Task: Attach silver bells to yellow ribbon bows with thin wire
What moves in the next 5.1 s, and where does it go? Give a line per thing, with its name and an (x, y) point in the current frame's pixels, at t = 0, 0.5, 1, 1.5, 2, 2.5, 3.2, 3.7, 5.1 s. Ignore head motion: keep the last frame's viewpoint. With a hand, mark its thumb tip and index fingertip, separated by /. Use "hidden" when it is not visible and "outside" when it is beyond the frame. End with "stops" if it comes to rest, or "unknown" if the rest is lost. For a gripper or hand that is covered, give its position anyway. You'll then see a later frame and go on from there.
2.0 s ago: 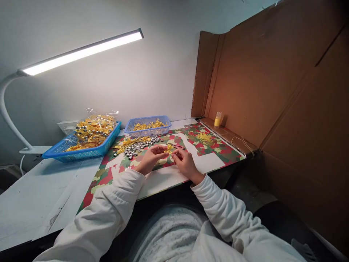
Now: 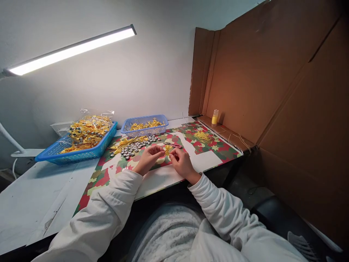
left hand: (167, 152)/(163, 153) (168, 152)/(166, 153) (168, 150)/(165, 155) (168, 152)/(165, 155) (168, 151)/(165, 155) (167, 151)/(165, 155) (167, 152)/(165, 156) (167, 155)/(166, 159) (168, 155)/(165, 160)

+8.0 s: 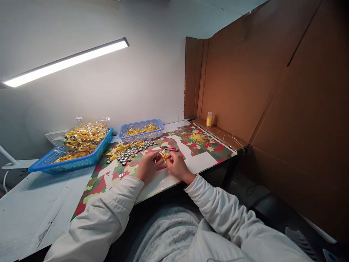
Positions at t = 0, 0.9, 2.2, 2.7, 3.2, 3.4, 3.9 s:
thin wire strand: hidden hidden (167, 149) (164, 153) (164, 152) (162, 151) (180, 121)
left hand: (161, 159)/(158, 164) (163, 154)/(162, 156) (161, 153)/(159, 156) (162, 156)/(163, 158) (160, 158)/(162, 162) stops
right hand: (168, 160)/(167, 162) (167, 159)/(166, 162) (173, 152)/(171, 151) (165, 156)/(163, 155) (168, 151)/(166, 154) (164, 151)/(164, 154) (184, 96)/(184, 99)

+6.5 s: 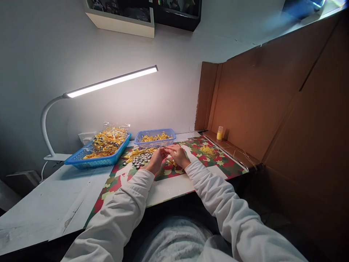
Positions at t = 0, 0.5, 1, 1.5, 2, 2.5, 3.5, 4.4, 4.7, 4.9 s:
yellow ribbon bow: (171, 163) (171, 163) (171, 163) (177, 165) (179, 165) (177, 164) (176, 165) (173, 163) stops
thin wire strand: (165, 148) (166, 151) (175, 149) (182, 145) (183, 150) (177, 147) (181, 146) (180, 146) hidden hidden
left hand: (164, 149)/(165, 151) (167, 151)/(166, 155) (172, 155)/(173, 156) (173, 163)/(176, 162) (178, 164)/(176, 165) (176, 163)/(177, 160) (173, 158)/(171, 161) (172, 152)/(170, 156) (174, 164)/(173, 167) (172, 166)/(172, 169)
right hand: (168, 150)/(163, 149) (168, 153)/(166, 154) (177, 146)/(177, 147) (187, 138)/(186, 139) (187, 138)/(187, 140) (180, 141)/(180, 141) (185, 138)/(185, 138) (186, 138)/(186, 138) (186, 139)/(185, 138) (183, 139)/(183, 139)

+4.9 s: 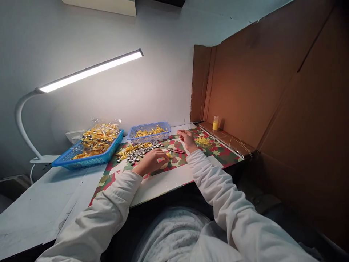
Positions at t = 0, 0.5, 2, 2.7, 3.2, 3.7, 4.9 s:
left hand: (167, 160)/(168, 163) (165, 151)/(163, 155) (166, 162)/(166, 162) (164, 161)/(165, 163) (164, 161)/(165, 163) (165, 156)/(165, 158) (167, 152)/(166, 153)
right hand: (178, 132)/(178, 132) (177, 133)/(176, 134) (191, 127)/(190, 128) (197, 125)/(194, 127) (199, 125)/(196, 126) (194, 125)/(192, 125) (173, 156)/(170, 155)

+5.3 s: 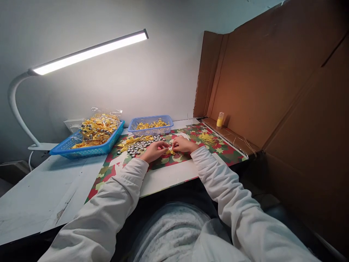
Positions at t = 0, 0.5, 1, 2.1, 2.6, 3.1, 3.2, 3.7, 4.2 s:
yellow ribbon bow: (170, 151) (170, 151) (170, 151) (170, 150) (171, 152) (169, 151) (169, 151) (168, 147) (165, 143)
left hand: (169, 149)/(169, 148) (170, 149)/(169, 150) (170, 148)/(170, 150) (171, 148)/(170, 151) (170, 150)/(169, 152) (167, 150)/(165, 152) (167, 150)/(165, 152) (169, 147)/(167, 148) (166, 143)/(164, 142)
right hand: (174, 150)/(173, 152) (170, 145)/(170, 146) (170, 143)/(170, 144) (170, 142)/(170, 143) (172, 140)/(170, 141) (173, 138)/(172, 140) (173, 138)/(172, 140) (173, 138)/(172, 136) (164, 147)/(167, 146)

